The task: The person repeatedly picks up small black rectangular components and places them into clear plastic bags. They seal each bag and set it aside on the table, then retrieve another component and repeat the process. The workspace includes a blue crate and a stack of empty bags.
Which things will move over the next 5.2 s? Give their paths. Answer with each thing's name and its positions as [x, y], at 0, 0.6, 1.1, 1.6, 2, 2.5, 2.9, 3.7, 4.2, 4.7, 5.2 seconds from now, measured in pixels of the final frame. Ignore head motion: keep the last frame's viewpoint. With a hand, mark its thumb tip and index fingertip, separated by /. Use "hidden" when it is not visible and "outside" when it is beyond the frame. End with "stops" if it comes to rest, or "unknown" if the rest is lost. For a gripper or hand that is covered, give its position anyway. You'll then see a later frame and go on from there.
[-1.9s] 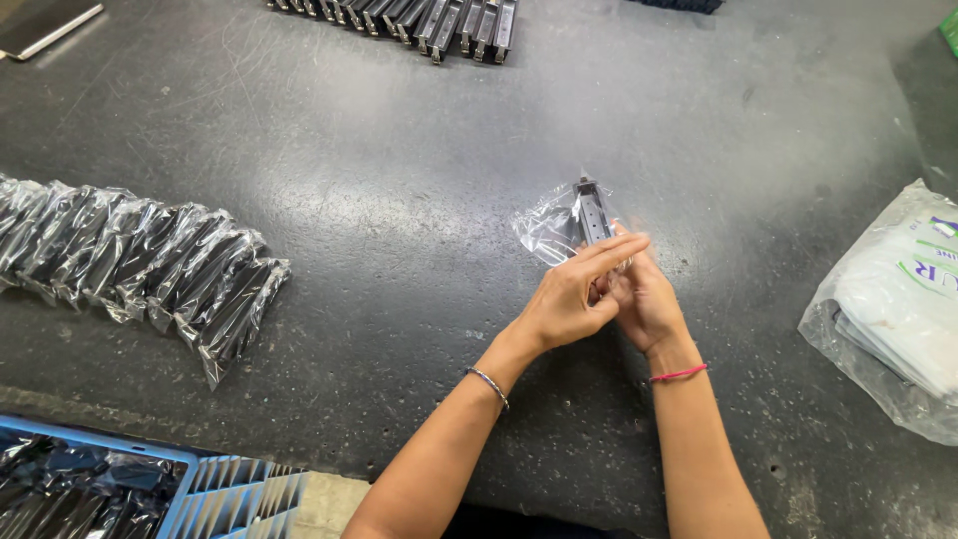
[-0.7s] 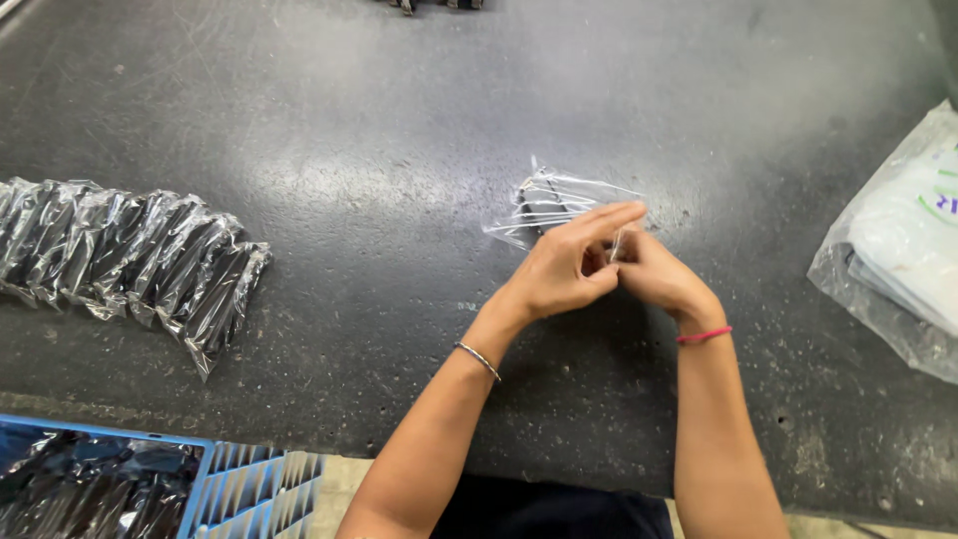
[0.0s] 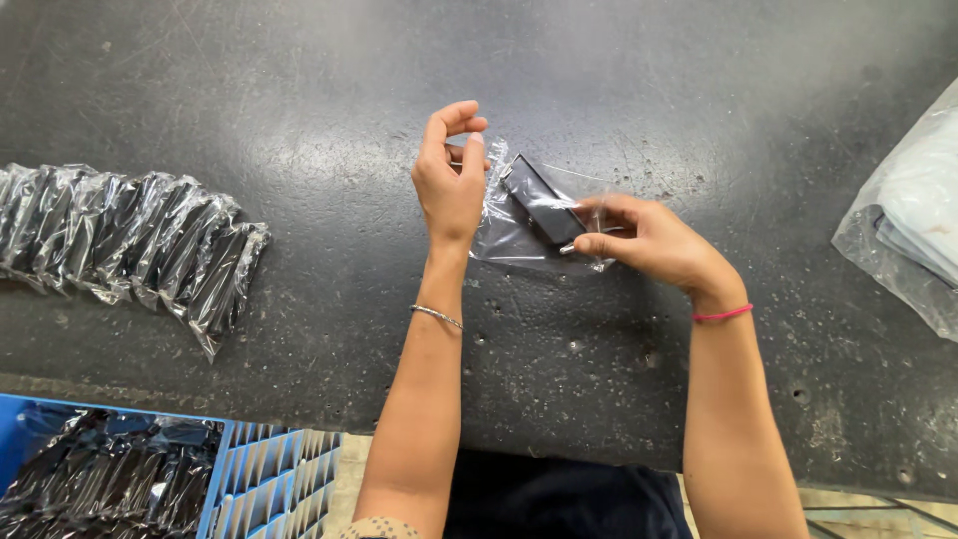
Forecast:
black rectangular component: [543, 201] [537, 199] [550, 255] [543, 254] [541, 229] [529, 242] [536, 253] [532, 240] [555, 206] [582, 181] [558, 197]
clear plastic bag: [542, 213] [528, 209] [550, 255] [544, 244] [532, 239] [535, 240] [562, 236] [540, 225] [552, 201] [580, 163] [552, 205]
left hand: [477, 137]/[475, 106] [481, 137]/[477, 112] [558, 217]/[538, 164] [531, 190]/[513, 170] [495, 165]/[489, 164] [529, 198]/[516, 167] [574, 218]/[549, 189] [538, 187]/[518, 181] [551, 166]/[551, 148] [529, 165]/[498, 111] [553, 171]/[544, 167]
right hand: [583, 242]/[574, 211] [566, 221]/[561, 202] [583, 244]/[570, 240] [582, 240]/[577, 233] [565, 226]/[563, 215] [564, 212]/[540, 206] [625, 189]/[628, 177] [631, 171]/[625, 169] [591, 204]/[581, 169] [609, 179]/[601, 164] [585, 194]/[574, 177]

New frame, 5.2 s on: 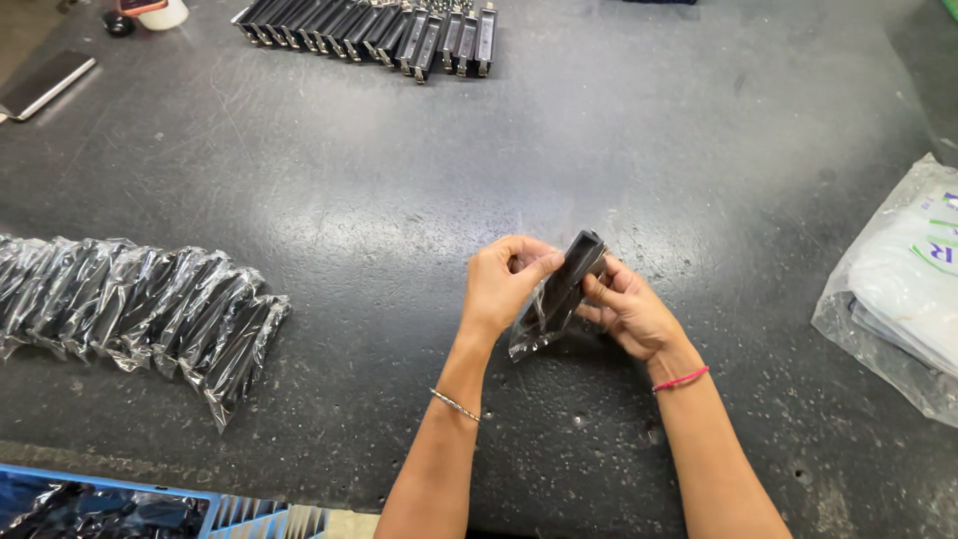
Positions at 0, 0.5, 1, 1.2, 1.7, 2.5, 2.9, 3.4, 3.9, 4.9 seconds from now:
black rectangular component: [563, 281] [553, 300] [563, 294] [559, 295] [554, 311] [574, 292] [570, 286] [569, 289] [579, 288] [578, 285]
clear plastic bag: [557, 289] [553, 300] [563, 294] [559, 295] [554, 314] [585, 289] [578, 285] [576, 289] [584, 289] [587, 281]
left hand: [558, 259]/[550, 255] [558, 249]/[545, 249] [555, 260]/[561, 240] [563, 257]/[558, 228] [575, 271]/[573, 244] [590, 276]/[587, 254] [583, 274]/[572, 251] [588, 282]/[578, 258] [585, 285]/[593, 258] [580, 275]/[590, 260]
right hand: [588, 279]/[576, 263] [569, 288]/[562, 281] [575, 282]/[566, 274] [573, 283]/[560, 269] [580, 301]/[563, 285] [630, 253]/[631, 252] [629, 259]/[619, 251] [609, 281]/[597, 259] [614, 268]/[600, 253] [619, 266]/[595, 256]

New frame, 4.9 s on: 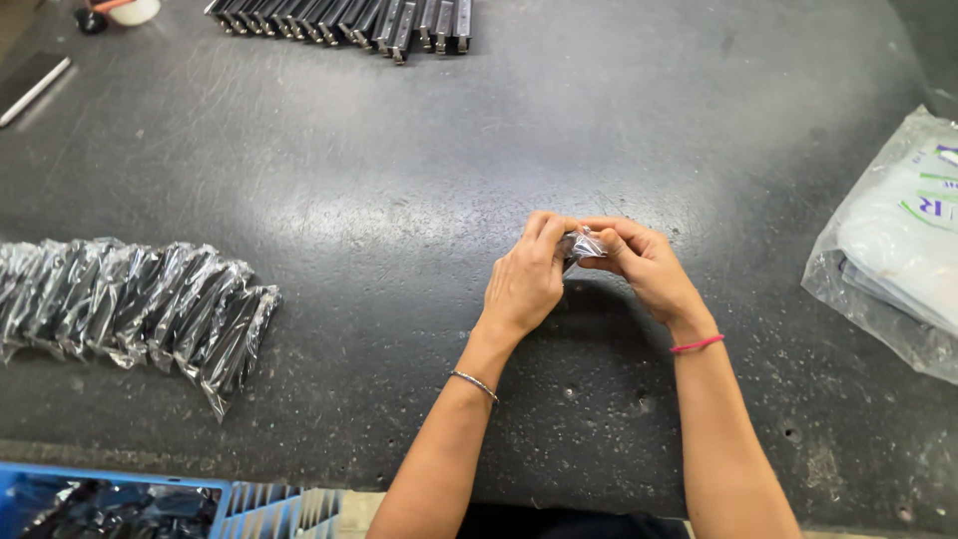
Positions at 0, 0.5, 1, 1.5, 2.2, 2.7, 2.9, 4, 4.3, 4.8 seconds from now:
right hand: [603, 233]/[580, 226] [595, 242]/[581, 227] [593, 229]/[585, 225] [605, 224]/[584, 225] [599, 235]/[589, 231] [601, 231]/[588, 232] [599, 241]/[585, 233] [595, 251]/[581, 230] [596, 249]/[583, 231] [604, 229]/[590, 224]

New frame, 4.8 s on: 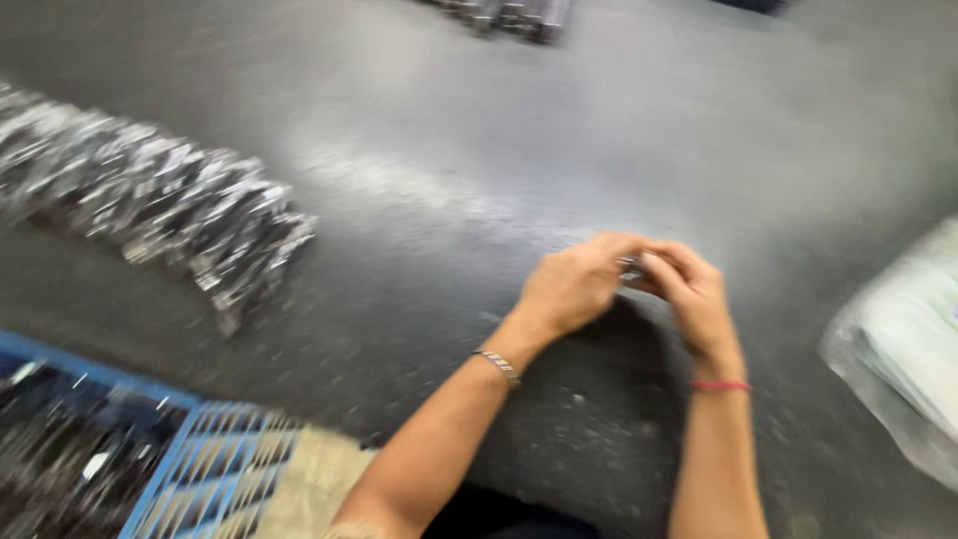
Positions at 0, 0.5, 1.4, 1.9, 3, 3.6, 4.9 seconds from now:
black rectangular component: [621, 273] [573, 227] [317, 302] [328, 262] [306, 291] stops
clear plastic bag: [626, 271] [575, 226] [317, 302] [328, 262] [306, 291] stops
left hand: [620, 265]/[641, 242] [570, 214]/[580, 191] [343, 308]/[299, 266] [342, 272]/[313, 240] unknown
right hand: [653, 258]/[638, 250] [667, 239]/[653, 243] [648, 264]/[638, 258] [644, 268]/[636, 262] [611, 310]/[597, 289] [618, 284]/[607, 277] [626, 282]/[618, 274]

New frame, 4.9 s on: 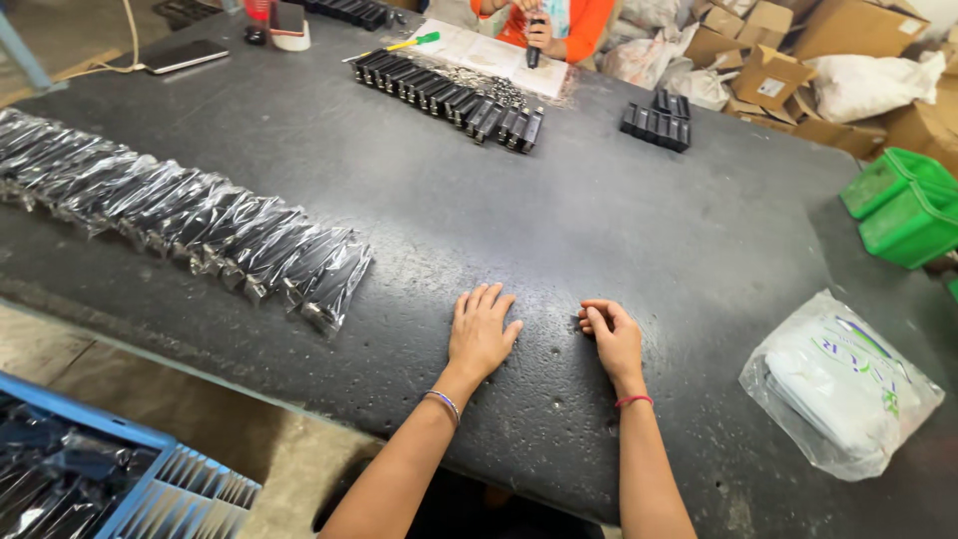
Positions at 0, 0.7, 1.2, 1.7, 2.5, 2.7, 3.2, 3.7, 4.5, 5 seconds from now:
left hand: [519, 324]/[510, 296] [519, 319]/[510, 294] [516, 322]/[509, 298] [509, 324]/[504, 300] [496, 318]/[494, 296] unknown
right hand: [592, 310]/[585, 305] [637, 174]/[622, 163] outside/[781, 514] [711, 429]/[691, 423] [822, 381]/[810, 389] [830, 388]/[838, 384] [832, 397]/[864, 388] [816, 394]/[818, 392] [812, 402]/[822, 397] [813, 405]/[816, 407]

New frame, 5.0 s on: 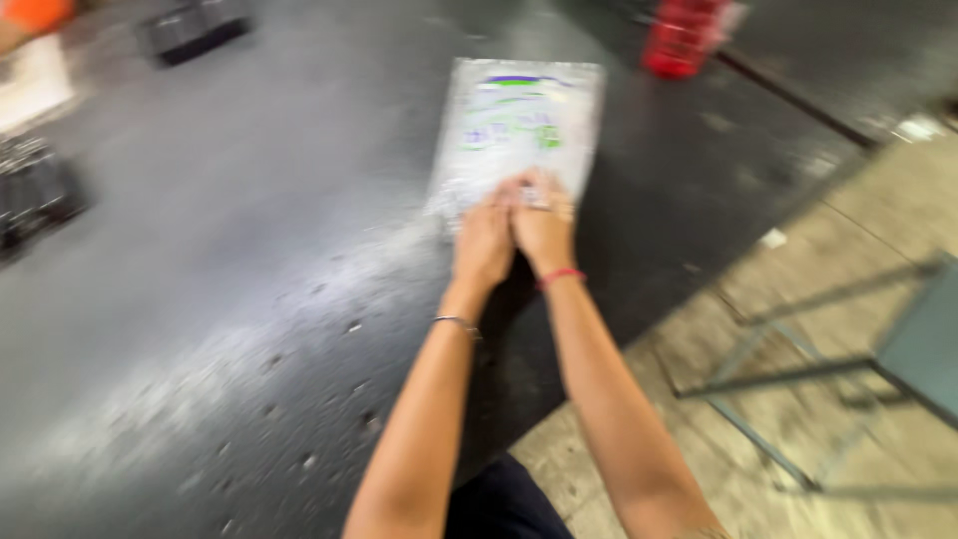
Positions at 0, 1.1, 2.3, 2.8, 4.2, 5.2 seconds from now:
clear plastic bag: hidden [566, 236] [334, 393] [304, 371] [275, 373] [227, 376]
left hand: [501, 203]/[505, 192] [507, 224]/[489, 199] [227, 330]/[278, 322] [233, 333]/[256, 325] [214, 340]/[218, 336] [125, 380]/[126, 365]
right hand: [516, 191]/[519, 191] [562, 159]/[557, 165] [278, 309]/[288, 316] [255, 294]/[269, 297] [255, 326]/[257, 309] [262, 333]/[267, 318]

